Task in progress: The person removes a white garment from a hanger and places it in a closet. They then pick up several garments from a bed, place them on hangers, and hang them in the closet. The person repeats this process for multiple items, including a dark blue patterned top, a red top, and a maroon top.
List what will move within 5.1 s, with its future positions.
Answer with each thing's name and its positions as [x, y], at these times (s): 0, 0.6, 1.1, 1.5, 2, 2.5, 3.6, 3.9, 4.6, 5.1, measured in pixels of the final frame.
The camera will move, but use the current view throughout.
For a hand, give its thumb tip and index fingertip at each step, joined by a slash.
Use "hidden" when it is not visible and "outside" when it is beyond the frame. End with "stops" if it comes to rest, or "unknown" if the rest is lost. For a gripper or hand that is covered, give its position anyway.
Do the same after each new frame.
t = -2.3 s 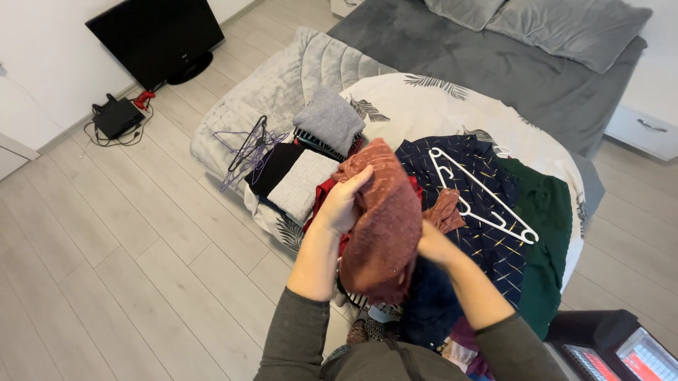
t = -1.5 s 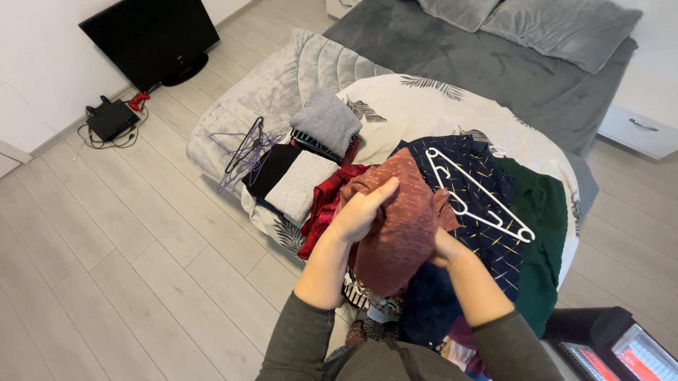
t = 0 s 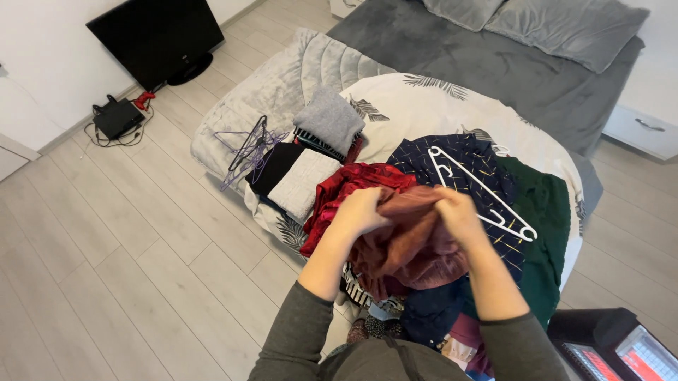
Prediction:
left hand: [393, 221]/[389, 201] [414, 211]/[415, 195] [386, 221]/[403, 204] [390, 221]/[395, 215] [388, 231]/[389, 223] [398, 245]/[397, 228] [406, 238]/[401, 226] [385, 233]/[384, 224] [419, 241]/[422, 225] [404, 221]/[398, 208]
right hand: [431, 208]/[420, 201] [401, 236]/[400, 194] [413, 235]/[407, 214] [405, 241]/[400, 221] [406, 233]/[403, 215] [410, 238]/[403, 224] [416, 237]/[411, 223] [410, 243]/[402, 226] [411, 227]/[409, 223] [410, 236]/[410, 224]

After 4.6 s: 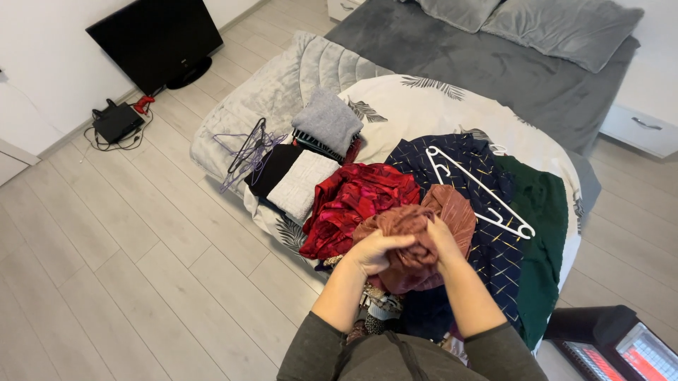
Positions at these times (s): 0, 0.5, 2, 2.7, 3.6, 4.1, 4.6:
rust-pink blouse: [415, 238] [411, 238] [406, 233] [405, 241] [422, 205] [419, 214] [410, 215]
white plastic hanger: [477, 196] [477, 196] [477, 196] [477, 196] [477, 196] [477, 196] [493, 192]
left hand: [417, 237]/[420, 221] [402, 218]/[396, 206] [378, 200]/[378, 198] [304, 170]/[309, 174] [370, 179]/[363, 176] [343, 194]/[353, 196] [329, 209]/[333, 212]
right hand: [409, 223]/[407, 219] [409, 232]/[408, 221] [428, 212]/[433, 219] [539, 228]/[543, 238] [478, 183]/[467, 171] [487, 217]/[477, 210] [481, 221]/[486, 215]

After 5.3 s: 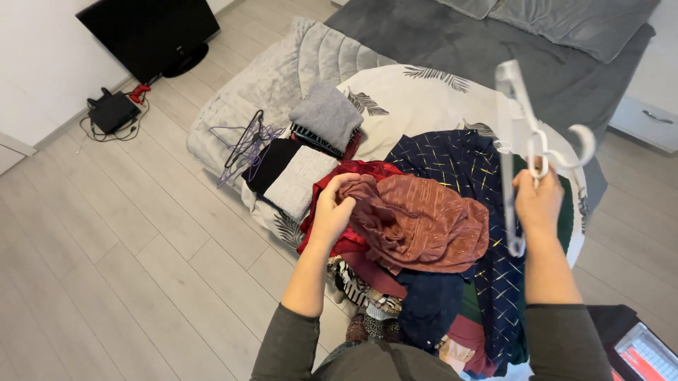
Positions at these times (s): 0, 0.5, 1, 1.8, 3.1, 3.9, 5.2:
rust-pink blouse: [415, 222] [393, 227] [394, 235] [395, 238] [422, 234] [430, 217] outside
white plastic hanger: [524, 157] [466, 151] [428, 173] [391, 215] [421, 183] [395, 160] outside
left hand: [349, 201]/[360, 179] [334, 204]/[339, 180] [336, 195]/[337, 166] [299, 195]/[301, 187] [371, 203]/[357, 214] [342, 192]/[341, 191] outside
right hand: [525, 176]/[518, 174] [464, 172]/[454, 177] [422, 196]/[418, 197] [435, 205]/[440, 210] [452, 200]/[490, 180] [481, 159]/[531, 110] [267, 339]/[243, 299]

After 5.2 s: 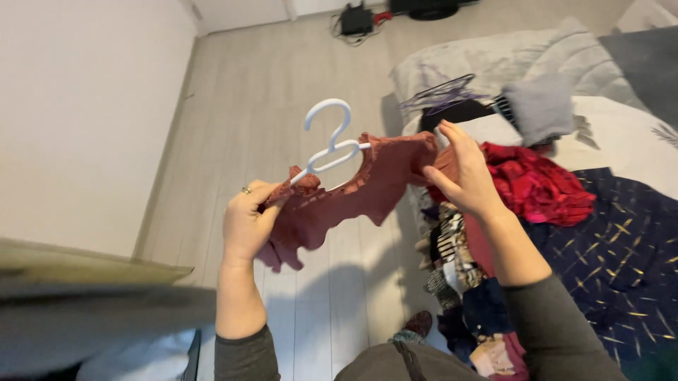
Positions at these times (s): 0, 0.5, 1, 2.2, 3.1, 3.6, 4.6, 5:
rust-pink blouse: [355, 201] [284, 306] [249, 380] outside outside outside outside outside
white plastic hanger: [335, 161] [224, 304] [180, 365] outside outside outside outside outside
left hand: [285, 197]/[288, 191] [202, 345]/[194, 334] outside outside outside outside outside unknown
right hand: [427, 170]/[440, 129] [294, 249]/[301, 242] [232, 308]/[214, 290] outside outside outside outside outside

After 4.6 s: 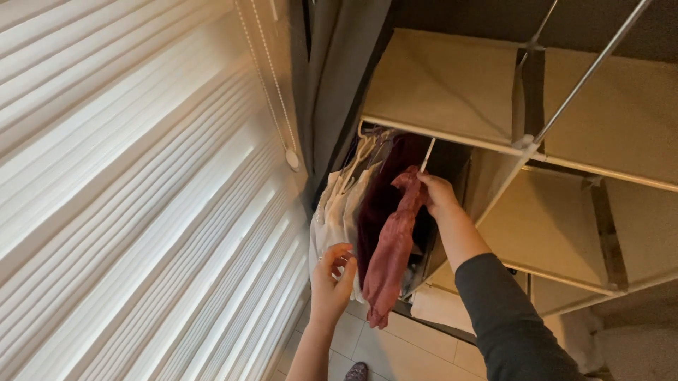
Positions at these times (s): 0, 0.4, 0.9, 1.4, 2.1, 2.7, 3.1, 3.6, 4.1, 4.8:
rust-pink blouse: [392, 249] [386, 236] [386, 231] [389, 225] [389, 225] hidden hidden hidden hidden hidden
white plastic hanger: [426, 161] [406, 155] [404, 158] [404, 156] [404, 156] hidden hidden hidden hidden hidden
left hand: [351, 261]/[354, 251] [341, 238]/[343, 227] [335, 224]/[336, 213] [353, 220]/[357, 211] [465, 313]/[479, 311] outside outside unknown
right hand: [417, 173]/[416, 176] [398, 171]/[399, 173] [393, 176]/[398, 177] [416, 187]/[420, 187] outside outside outside unknown

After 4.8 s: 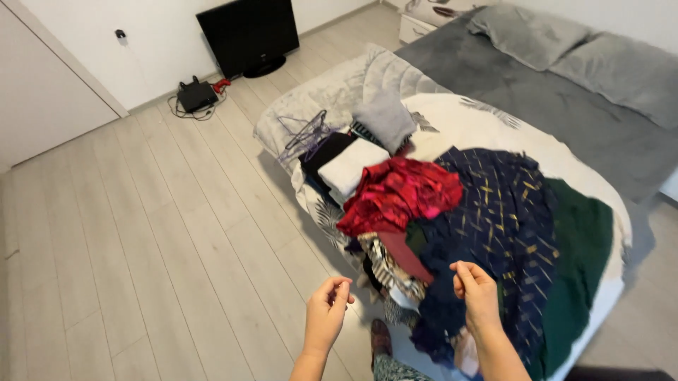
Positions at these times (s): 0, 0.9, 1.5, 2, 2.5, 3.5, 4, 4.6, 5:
black hanger: [307, 130] [307, 130] [307, 130] [307, 130] [350, 92] [446, 142] stops
purple wire hanger: hidden hidden hidden hidden [341, 67] [487, 139] [513, 181] [506, 163] [483, 108]
purple wire hanger: hidden hidden hidden hidden hidden [498, 141] [530, 182] [545, 215] [544, 227]
purple wire hanger: hidden hidden hidden hidden [318, 110] [418, 133] stops
left hand: [346, 283]/[352, 284] [328, 151]/[330, 153] [323, 138]/[322, 146] [328, 126]/[331, 126] [343, 85]/[344, 85] [438, 162]/[440, 167] [447, 178]/[449, 185] [459, 182]/[465, 188] [443, 149]/[452, 152]
right hand: [459, 262]/[451, 267] [418, 166]/[414, 169] [416, 168]/[412, 172] [418, 166]/[414, 170] [416, 153]/[413, 156] [487, 204]/[497, 202] [505, 199]/[513, 202] [519, 222]/[514, 220] [554, 249]/[534, 241]

